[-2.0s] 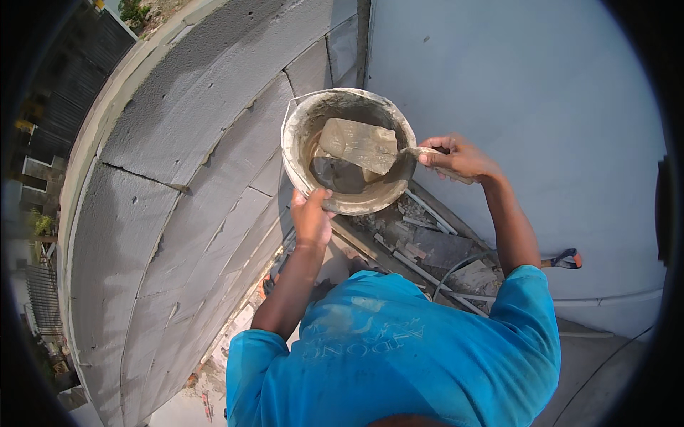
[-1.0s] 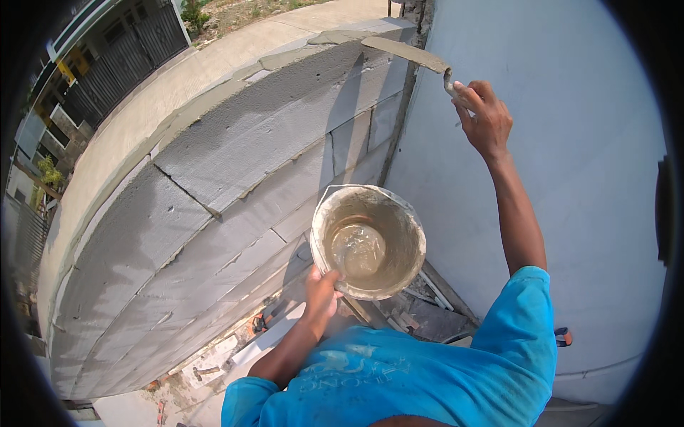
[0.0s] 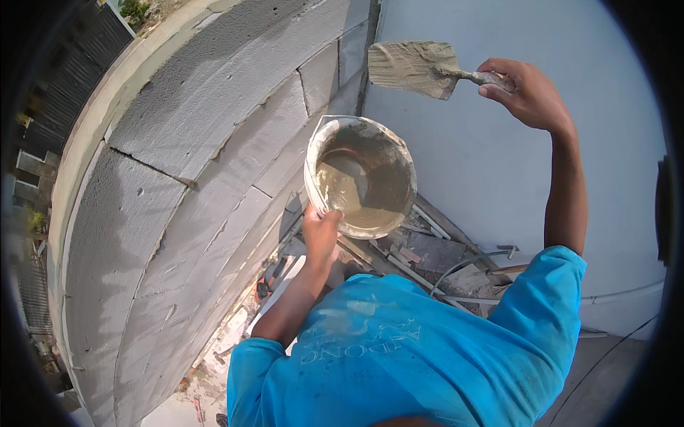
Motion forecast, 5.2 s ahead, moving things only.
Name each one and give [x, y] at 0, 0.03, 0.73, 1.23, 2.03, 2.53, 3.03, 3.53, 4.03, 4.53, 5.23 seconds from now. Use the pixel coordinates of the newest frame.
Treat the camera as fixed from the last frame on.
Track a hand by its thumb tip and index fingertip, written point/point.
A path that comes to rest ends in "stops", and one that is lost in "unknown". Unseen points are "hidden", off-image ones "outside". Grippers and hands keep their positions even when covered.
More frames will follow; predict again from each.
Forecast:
mortar bucket: [360, 177] [366, 175] [384, 157] [381, 148] [373, 176] [355, 197] [333, 227] [286, 286] [271, 328] [298, 362] [276, 357]
trowel with wooden handle: [433, 70] [431, 98] [392, 175] [436, 25] outside outside outside [338, 178] [274, 359] stops
long light-grey concrete block: [282, 278] [282, 278] [282, 278] [282, 278] [282, 278] [282, 278] [282, 278] [282, 278] [282, 278] [280, 293] [285, 301]
left hand: [341, 213]/[333, 191] [347, 211]/[340, 189] [361, 199]/[341, 171] [353, 188]/[341, 166] [348, 217]/[336, 193] [338, 234]/[325, 214] [320, 258]/[307, 238] [284, 308]/[274, 290] [290, 348]/[280, 344] [308, 359]/[307, 358] [252, 337]/[253, 330]
right hand: [486, 68]/[488, 59] [479, 104]/[482, 90] [408, 183]/[415, 175] [481, 49]/[470, 53] outside outside [393, 34]/[382, 11] [387, 172]/[392, 172] [295, 283]/[296, 271] [304, 265]/[295, 253] [321, 232]/[314, 235]

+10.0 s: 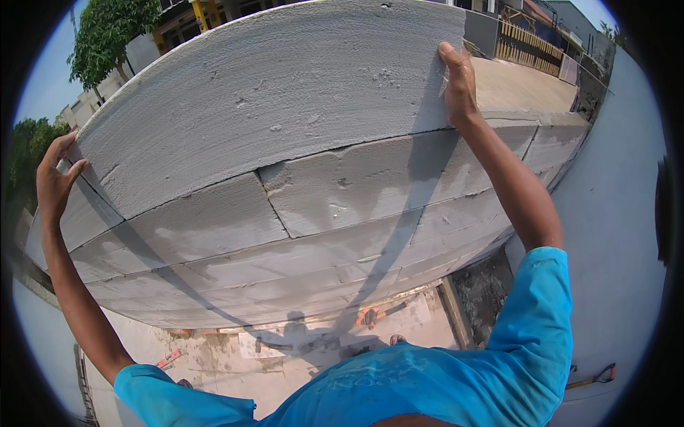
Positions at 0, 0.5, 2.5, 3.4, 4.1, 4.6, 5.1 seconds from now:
long light-grey concrete block: [267, 96] [266, 96] [248, 102] [422, 15] stops
hammer with wooden handle: [271, 345] [271, 345] [271, 345] [271, 345] [271, 345] [265, 347] [396, 330]
left hand: [78, 165]/[72, 134] [77, 165]/[72, 135] [57, 135]/[61, 132] [364, 380]/[366, 377] [413, 402]/[402, 403] [399, 404]/[387, 407] [341, 383]/[326, 385]
right hand: [442, 48]/[434, 34] [442, 50]/[433, 35] [443, 49]/[438, 37] [415, 325]/[410, 318] [313, 353]/[308, 351] [277, 349]/[279, 350] [408, 349]/[402, 335]

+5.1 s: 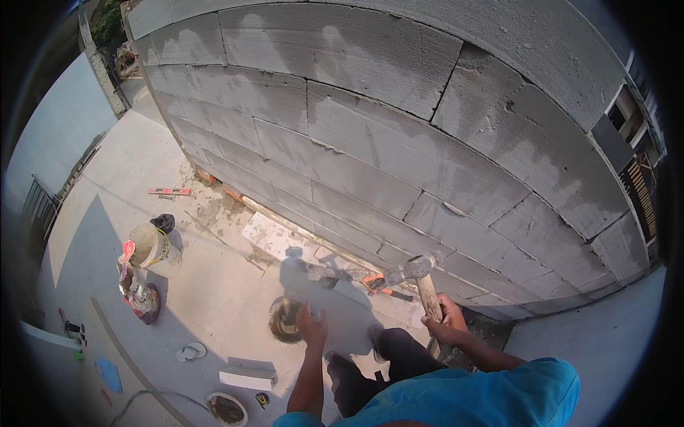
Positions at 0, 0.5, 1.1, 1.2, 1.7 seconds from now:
hammer with wooden handle: [426, 292] [633, 214] [616, 160] [618, 168] hidden
left hand: [322, 310]/[308, 301] outside outside [497, 1]/outside [511, 1]/outside
right hand: [422, 318]/[427, 302] [634, 208]/[628, 209] [617, 146]/[609, 149] [623, 161]/[612, 161] unknown

